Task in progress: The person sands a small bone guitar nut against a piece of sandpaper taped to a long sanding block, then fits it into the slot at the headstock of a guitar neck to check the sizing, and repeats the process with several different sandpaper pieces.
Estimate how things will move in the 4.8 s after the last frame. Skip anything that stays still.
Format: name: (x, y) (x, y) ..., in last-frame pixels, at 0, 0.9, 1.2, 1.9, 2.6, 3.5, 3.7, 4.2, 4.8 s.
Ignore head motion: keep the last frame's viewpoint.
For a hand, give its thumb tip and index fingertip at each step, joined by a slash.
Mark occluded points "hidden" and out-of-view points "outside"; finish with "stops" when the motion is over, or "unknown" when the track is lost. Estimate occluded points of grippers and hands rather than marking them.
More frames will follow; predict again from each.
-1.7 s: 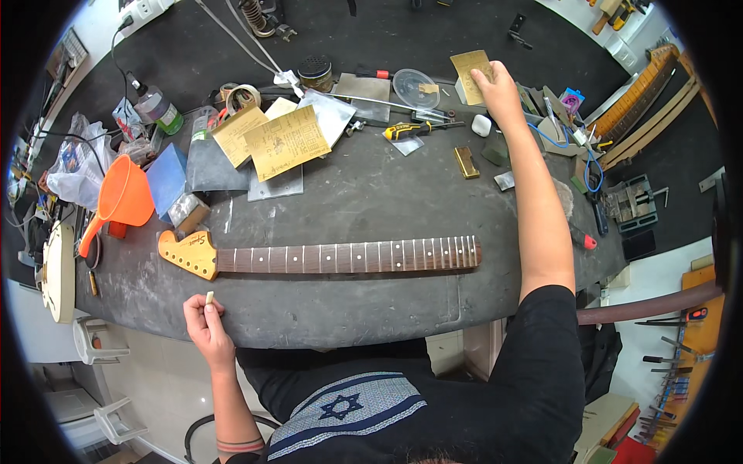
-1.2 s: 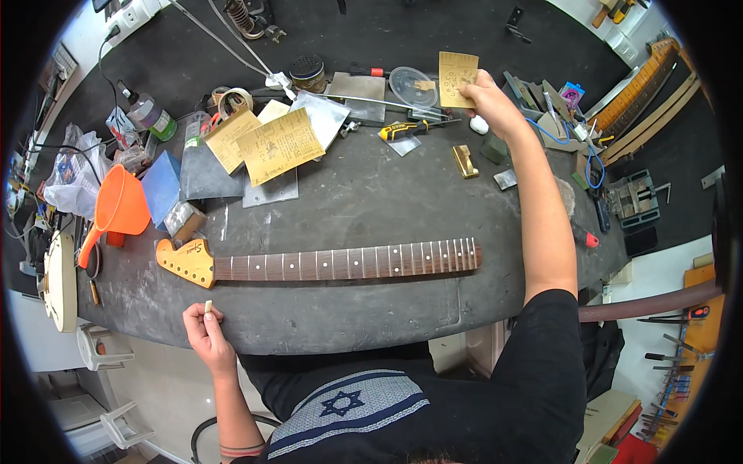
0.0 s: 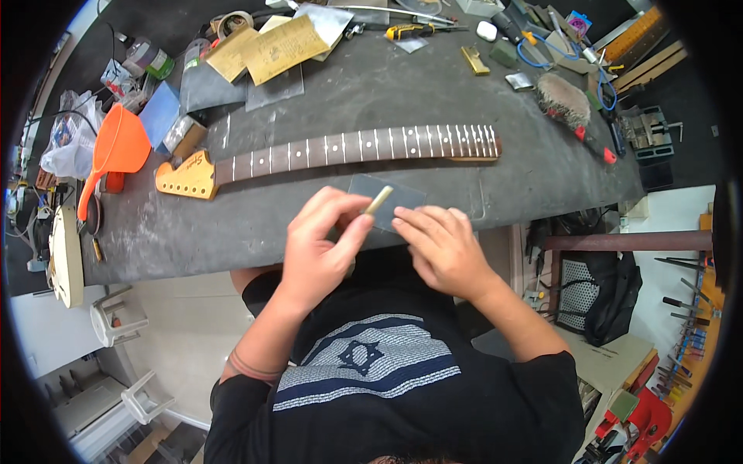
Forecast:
small bone guitar nut: (378, 201) (401, 231) (398, 235) (398, 237) (398, 237) (480, 212) (447, 200) (432, 204) hidden
left hand: (366, 220)/(367, 205) (388, 242)/(388, 235) (373, 253)/(380, 242) (372, 256)/(377, 249) (371, 254)/(374, 251) (466, 214)/(461, 212) (437, 202)/(428, 200) (425, 210)/(419, 208) (599, 164)/(580, 176)
right hand: (417, 248)/(397, 223) (419, 226)/(416, 216) (420, 230)/(419, 222) unknown

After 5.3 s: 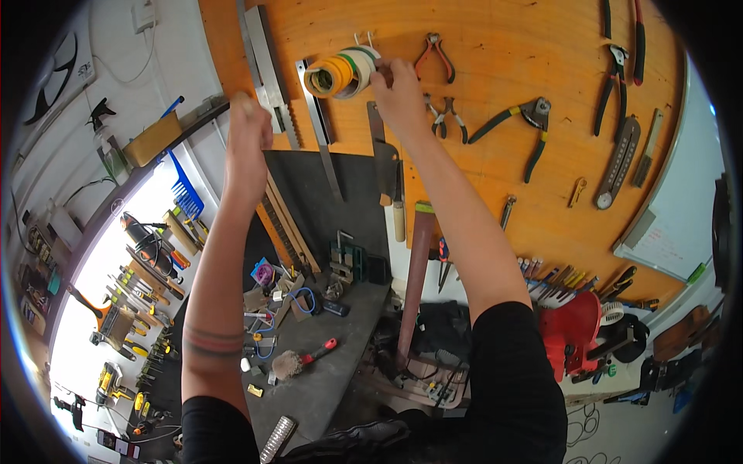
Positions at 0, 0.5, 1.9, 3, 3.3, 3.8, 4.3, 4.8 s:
stack of yellow and cream tape rolls: (338, 74) (346, 77) (308, 87) (265, 134) (268, 129) (266, 96) (335, 84) (328, 80)
thin green tape roll: (362, 60) (362, 60) (361, 71) (379, 192) (356, 151) (353, 76) (372, 73) hidden
white tape roll with blue printed core: (371, 60) (379, 65) (368, 69) (391, 193) (365, 153) (396, 103) (383, 110) (365, 119)
left hand: (259, 111)/(264, 108) (329, 76)/(329, 62) (289, 81)/(286, 75) (253, 116)/(272, 101) (252, 113)/(272, 99) (240, 87)/(237, 80) (314, 77)/(301, 62) (331, 65)/(315, 57)
right hand: (378, 71)/(379, 66) (379, 74)/(370, 66) (374, 61)/(382, 53) (376, 177)/(364, 171) (347, 137)/(343, 139) (363, 67)/(376, 73) (367, 92)/(393, 90) (332, 63)/(359, 68)

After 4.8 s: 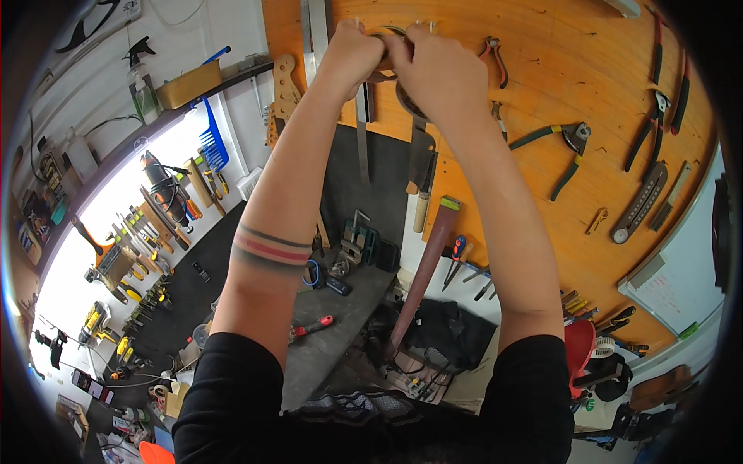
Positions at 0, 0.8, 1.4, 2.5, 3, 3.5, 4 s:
long reddish sanding beam: (421, 276) (421, 276) (421, 276) (421, 276) (429, 289) (388, 329) (333, 375)
white tape roll with blue printed core: (412, 102) (447, 186) (423, 338) (327, 370) (208, 436) (201, 450) outside
left hand: (386, 43)/(370, 32) (384, 152)/(379, 139) (428, 331)/(416, 319) (326, 373)/(312, 371) (219, 442)/(211, 444) (213, 455)/outside outside
right hand: (391, 41)/(415, 52) (425, 149)/(428, 151) (433, 339)/(434, 335) (426, 314)/(447, 305) (429, 287)/(436, 281) unknown

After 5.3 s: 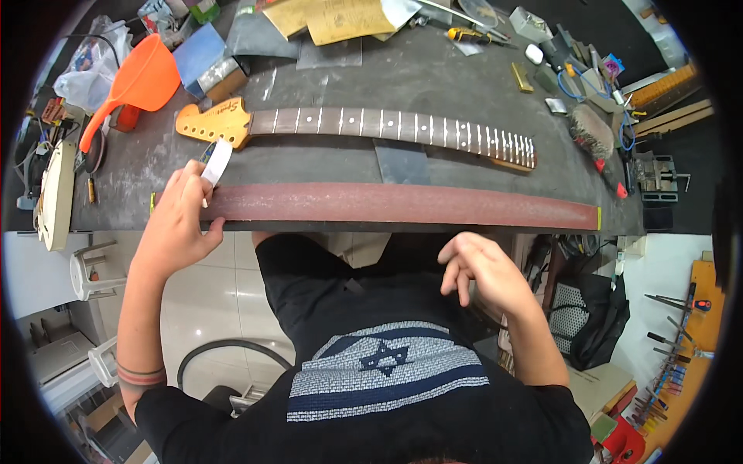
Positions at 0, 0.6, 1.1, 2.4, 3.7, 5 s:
small bone guitar nut: (204, 202) (247, 187) (303, 170) (497, 210) (311, 209) (558, 214)
guitar neck with maple headstock: (360, 123) (346, 119) (351, 70) (313, 65) stops
long reddish sanding beam: (389, 204) (387, 233) stops
white tape roll with blue printed core: (216, 162) (256, 208) (346, 163) (513, 155) stops
left hand: (208, 218)/(203, 193) (251, 245)/(227, 257) (346, 190)/(306, 178) (476, 216)/(489, 206) (279, 223)/(287, 205) (533, 217)/(545, 213)
right hand: (461, 236)/(447, 262) (413, 154)/(389, 154) (429, 107)/(390, 87) (510, 218)/(518, 205) (341, 216)/(342, 205) (562, 219)/(570, 209)

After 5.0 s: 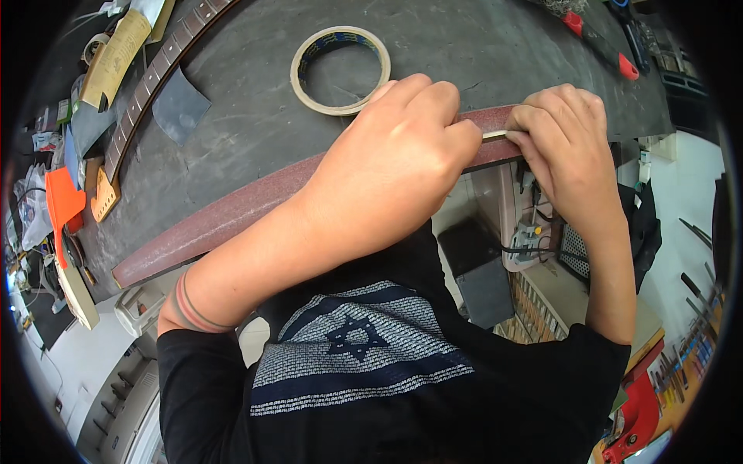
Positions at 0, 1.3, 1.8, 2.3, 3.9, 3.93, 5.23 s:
small bone guitar nut: (493, 135) (207, 226) (490, 127) (253, 209) (369, 161) (335, 171) (199, 321)
left hand: (440, 153)/(454, 144) (192, 241)/(188, 232) (448, 136)/(456, 132) (228, 224)/(224, 214) (328, 176)/(332, 168) (296, 188)/(299, 179) (202, 336)/(212, 334)
right hand: (511, 138)/(518, 122) (235, 221)/(224, 211) (513, 129)/(516, 111) (287, 206)/(274, 191) (407, 158)/(406, 145) (374, 168)/(369, 155) (177, 299)/(180, 290)

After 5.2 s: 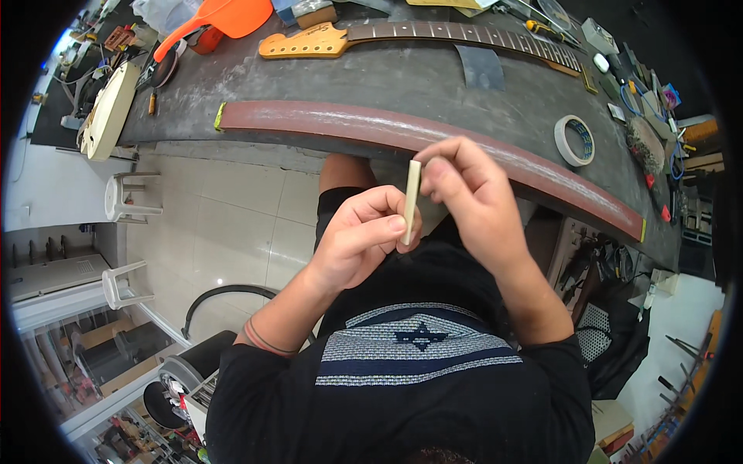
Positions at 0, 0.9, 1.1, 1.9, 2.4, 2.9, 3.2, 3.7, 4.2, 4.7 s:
small bone guitar nut: (411, 202) (422, 210) (430, 229) (365, 108) (361, 47) (375, 63) stops
guitar neck with maple headstock: (441, 31) (441, 31) (441, 31) (441, 31) (441, 31) (441, 31) (421, 43) (424, 50) (429, 55) (429, 55)
left hand: (396, 219)/(399, 227) (413, 208)/(417, 199) (419, 223)/(424, 209) (362, 134)/(354, 115) (355, 83)/(353, 47) (366, 100)/(371, 57) (367, 104)/(373, 60) (364, 96)/(374, 56) stops
right hand: (428, 162)/(417, 162) (433, 225)/(429, 190) (426, 229)/(431, 208) (419, 81)/(420, 41) (454, 76)/(445, 43) (438, 82)/(419, 39) (423, 83)/(398, 41) (421, 84)/(395, 44) stops

